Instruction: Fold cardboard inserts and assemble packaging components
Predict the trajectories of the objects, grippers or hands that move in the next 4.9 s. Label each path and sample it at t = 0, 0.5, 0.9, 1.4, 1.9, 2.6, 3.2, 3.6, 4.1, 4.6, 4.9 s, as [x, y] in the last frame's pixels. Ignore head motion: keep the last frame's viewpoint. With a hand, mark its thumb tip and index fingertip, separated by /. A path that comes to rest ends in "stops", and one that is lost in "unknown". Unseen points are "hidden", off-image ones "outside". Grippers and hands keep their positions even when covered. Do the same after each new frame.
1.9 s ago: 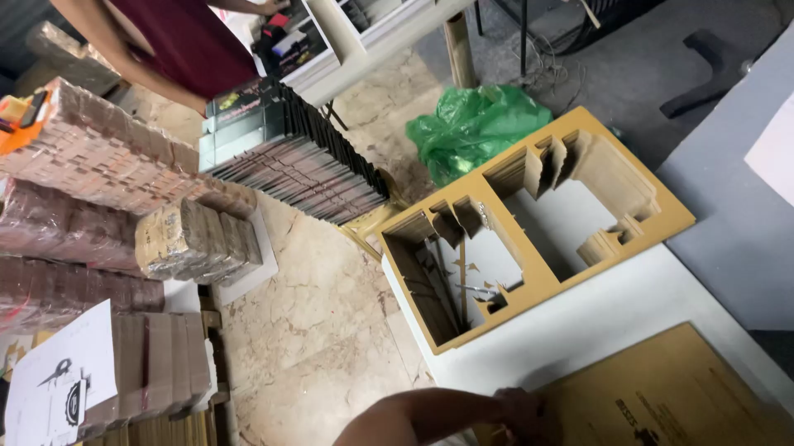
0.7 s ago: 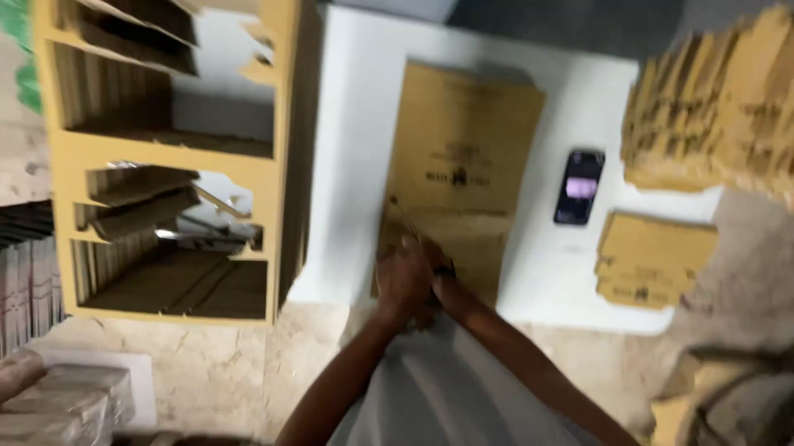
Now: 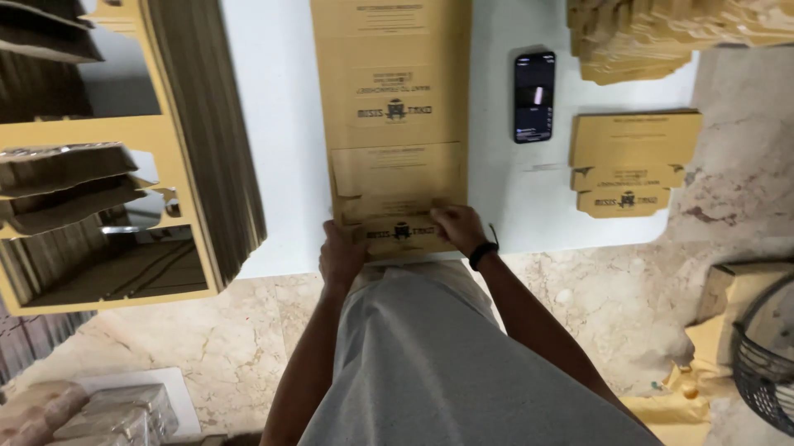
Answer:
printed cardboard box blank: [392, 68] [399, 66] [402, 56] [399, 55] [402, 53] [394, 56] [397, 71] [392, 62] [391, 58] [393, 61] [397, 61]
left hand: [365, 236]/[337, 225] [385, 218]/[357, 169] [454, 181]/[418, 125] [457, 205]/[423, 146] [449, 202]/[420, 144] [440, 214]/[420, 149] [433, 222]/[428, 156] [433, 214]/[426, 161] [441, 185]/[429, 154] [438, 187]/[427, 151] [438, 246]/[429, 221]
right hand: [433, 213]/[436, 222] [452, 221]/[451, 218] [442, 227]/[446, 229] [463, 204]/[465, 206] [452, 196]/[461, 211] [447, 195]/[456, 200] [450, 192]/[435, 202] [457, 196]/[450, 212] [452, 186]/[443, 197] [467, 177]/[471, 192] [471, 172]/[464, 184]

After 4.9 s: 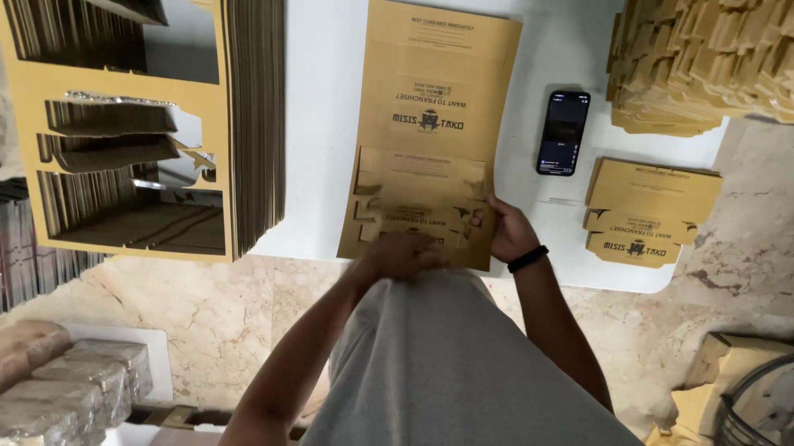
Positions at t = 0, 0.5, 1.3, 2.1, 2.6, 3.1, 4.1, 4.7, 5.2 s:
large die-cut cardboard sheet frame: [427, 139] [424, 165] [420, 149] [447, 155] [518, 180] outside [421, 178] [424, 160] [426, 156]
printed cardboard box blank: [418, 201] [414, 237] [420, 210] [676, 235] [646, 215] stops
printed cardboard box blank: [437, 77] [430, 103] [427, 95] [462, 92] hidden hidden [413, 236] [415, 221] [415, 218]
left hand: [443, 257]/[438, 233] [431, 249]/[430, 234] [449, 163]/[441, 160] [430, 261]/[432, 252] [489, 201]/[460, 203] unknown
right hand: [487, 193]/[478, 204] [439, 250]/[440, 249] [427, 252]/[439, 240] [697, 275]/[705, 272] [696, 261]/[712, 267] [485, 301]/[512, 261] [466, 230]/[467, 233] [465, 232]/[466, 230] [447, 221]/[452, 218]

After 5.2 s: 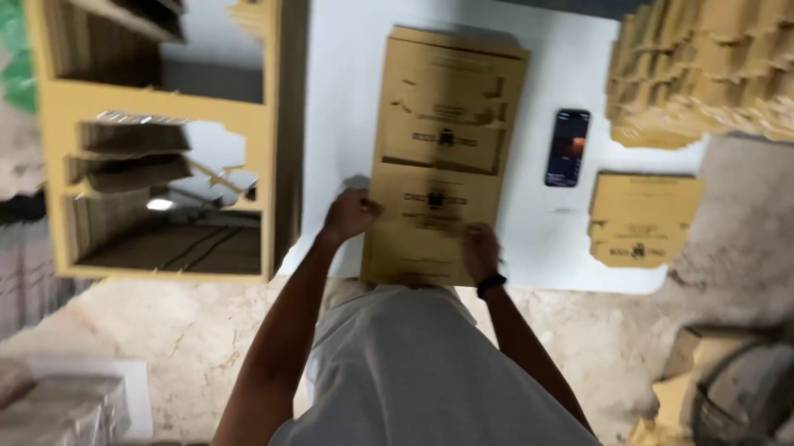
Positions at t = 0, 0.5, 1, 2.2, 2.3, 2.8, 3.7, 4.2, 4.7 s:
left hand: [381, 208]/[372, 207] [382, 191]/[372, 196] [386, 193]/[379, 196] [369, 220]/[362, 211] [367, 221]/[360, 215] [379, 230]/[372, 224] [394, 235]/[373, 220] [400, 230]/[372, 213] [394, 209]/[380, 203]
right hand: [460, 230]/[464, 228] [384, 200]/[396, 218] [390, 202]/[397, 217] [393, 209]/[401, 224] [390, 217]/[408, 229] [393, 235]/[407, 233] [391, 247]/[397, 258] [393, 252]/[398, 254] [398, 196]/[394, 219]

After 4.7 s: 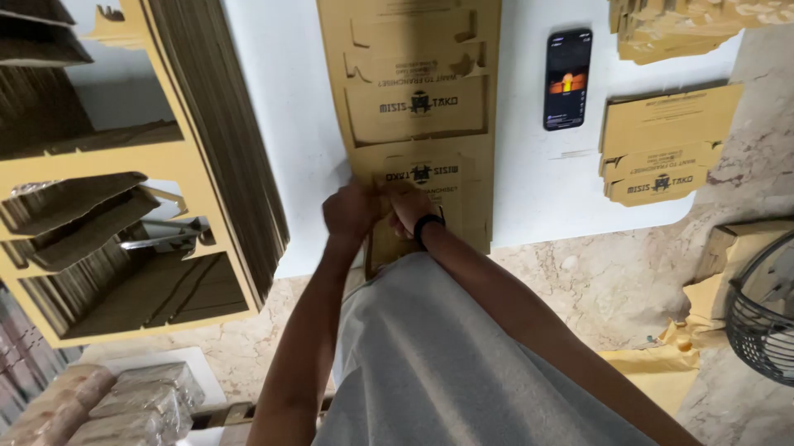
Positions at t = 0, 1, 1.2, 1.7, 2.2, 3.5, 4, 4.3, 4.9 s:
left hand: [381, 199]/[365, 195] [345, 241]/[330, 238] [372, 266]/[360, 269] [416, 253]/[423, 262] [422, 259]/[427, 266] [440, 254]/[430, 252] [445, 232]/[465, 176] [467, 243]/[468, 176] [466, 185]/[407, 140]
right hand: [384, 183]/[384, 207] [389, 187]/[385, 216] [409, 219]/[414, 235] [429, 262]/[442, 259] [434, 263]/[446, 267] [483, 245]/[495, 243] [477, 256]/[473, 266] [478, 252]/[475, 269] [466, 180]/[480, 174]

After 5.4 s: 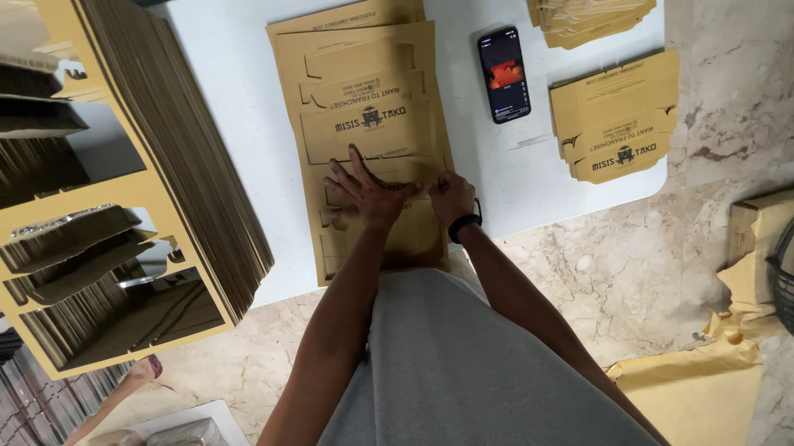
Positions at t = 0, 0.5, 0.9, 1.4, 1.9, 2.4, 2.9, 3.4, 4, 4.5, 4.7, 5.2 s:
left hand: [421, 180]/[348, 147] [421, 178]/[348, 148] [418, 181]/[352, 147] [426, 190]/[364, 149] [425, 186]/[367, 152] [426, 180]/[366, 152] [419, 177]/[369, 151] [390, 179]/[370, 150] [406, 199]/[400, 167] [416, 216]/[400, 170] [406, 227]/[398, 172] [410, 225]/[403, 174]
right hand: [435, 184]/[438, 189] [427, 190]/[435, 197] [421, 181]/[429, 176] [443, 198]/[445, 191] [435, 200]/[439, 197] [428, 211]/[441, 213] [428, 211]/[446, 213] [415, 216]/[426, 220] [431, 202]/[425, 222] [428, 194]/[427, 209] [426, 197]/[435, 210] [420, 185]/[437, 186]

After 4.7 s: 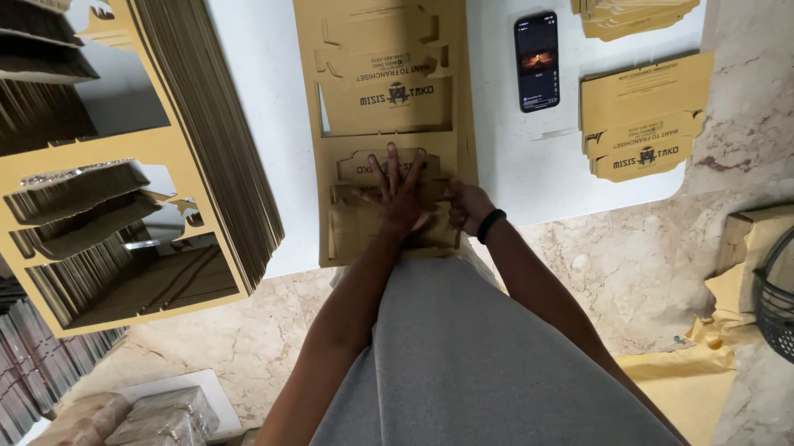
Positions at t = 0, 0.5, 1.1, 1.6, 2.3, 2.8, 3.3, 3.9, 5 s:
large die-cut cardboard sheet frame: [391, 139] [387, 133] [388, 137] [391, 134] [389, 131] [399, 128] [477, 193] [475, 214] outside
printed cardboard box blank: [391, 201] [389, 202] [387, 201] [397, 200] [394, 194] [401, 187] [413, 191] stops
left hand: [424, 211]/[423, 153] [430, 209]/[429, 156] [431, 209]/[431, 158] [440, 211]/[437, 157] [350, 162]/[333, 136] [350, 153]/[335, 118] [418, 229]/[432, 178] [398, 280]/[369, 234] outside
right hand: [450, 182]/[458, 196] [444, 169]/[459, 171] [449, 167]/[438, 178] [449, 154]/[445, 165] [453, 155]/[444, 180] [476, 142]/[474, 142] [558, 154]/[582, 104] [547, 201]/[586, 148] [84, 258]/outside

